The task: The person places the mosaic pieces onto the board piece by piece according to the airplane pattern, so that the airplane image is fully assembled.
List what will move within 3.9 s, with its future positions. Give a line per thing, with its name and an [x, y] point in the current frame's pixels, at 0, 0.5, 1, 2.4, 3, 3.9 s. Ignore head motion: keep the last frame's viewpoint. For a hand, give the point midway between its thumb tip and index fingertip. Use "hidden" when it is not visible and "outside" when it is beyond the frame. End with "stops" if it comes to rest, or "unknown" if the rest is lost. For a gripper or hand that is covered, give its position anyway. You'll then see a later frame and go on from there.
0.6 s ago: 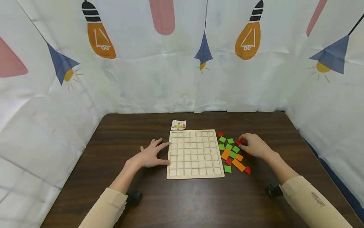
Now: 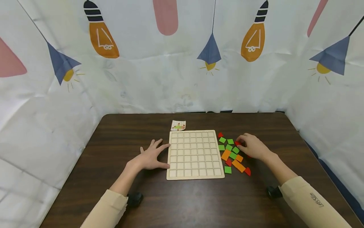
red quarter-circle mosaic piece: [238, 144] [238, 140] [228, 138] [216, 139] [214, 138] [213, 143]
right hand: [233, 146] [233, 143] [223, 140] [210, 142] [209, 141] [208, 145]

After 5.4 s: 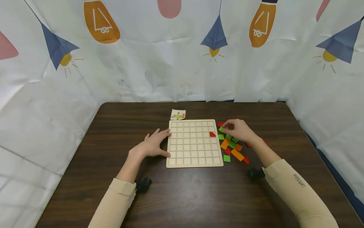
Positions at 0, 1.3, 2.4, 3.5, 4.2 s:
orange square mosaic piece: [226, 142] [228, 138] [229, 137] [228, 134] [224, 135]
right hand: [219, 131] [224, 139] [226, 137] [225, 136] [221, 136]

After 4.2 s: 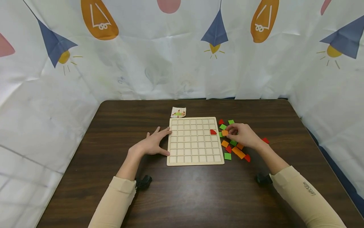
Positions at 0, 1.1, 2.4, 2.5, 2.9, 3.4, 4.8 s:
orange square mosaic piece: [225, 133] [217, 137] [214, 137] stops
right hand: [222, 134] [213, 138] [214, 138] [215, 138] [219, 141] [223, 145] [225, 145]

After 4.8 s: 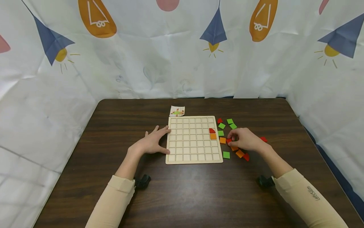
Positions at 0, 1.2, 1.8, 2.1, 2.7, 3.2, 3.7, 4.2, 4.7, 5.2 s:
red quarter-circle mosaic piece: [229, 141] [228, 140] [228, 140] [226, 140] [220, 140] [215, 142] stops
right hand: [224, 144] [226, 141] [226, 141] [223, 139] [216, 140] [211, 142] [209, 142] [209, 142] [212, 141] [217, 141]

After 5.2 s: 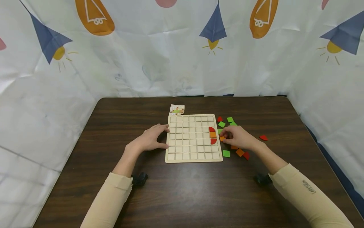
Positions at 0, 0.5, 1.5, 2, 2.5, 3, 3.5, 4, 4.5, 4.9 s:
orange square mosaic piece: [222, 139] [224, 138] [224, 134] [221, 133] [214, 132] [211, 134] [209, 135] stops
right hand: [217, 140] [220, 140] [221, 136] [218, 134] [211, 134] [207, 135] [204, 136] [202, 137] [203, 138] [207, 137]

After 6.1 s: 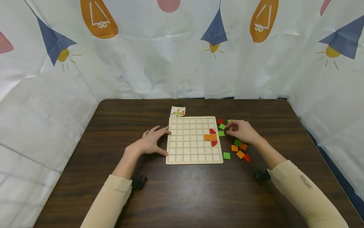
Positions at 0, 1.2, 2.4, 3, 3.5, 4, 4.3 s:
orange square mosaic piece: [243, 147] [243, 147] [238, 139] [238, 140] [238, 140] [238, 138] [235, 137]
right hand: [223, 131] [238, 142] [235, 141] [236, 143] [236, 142] [236, 140] [232, 138]

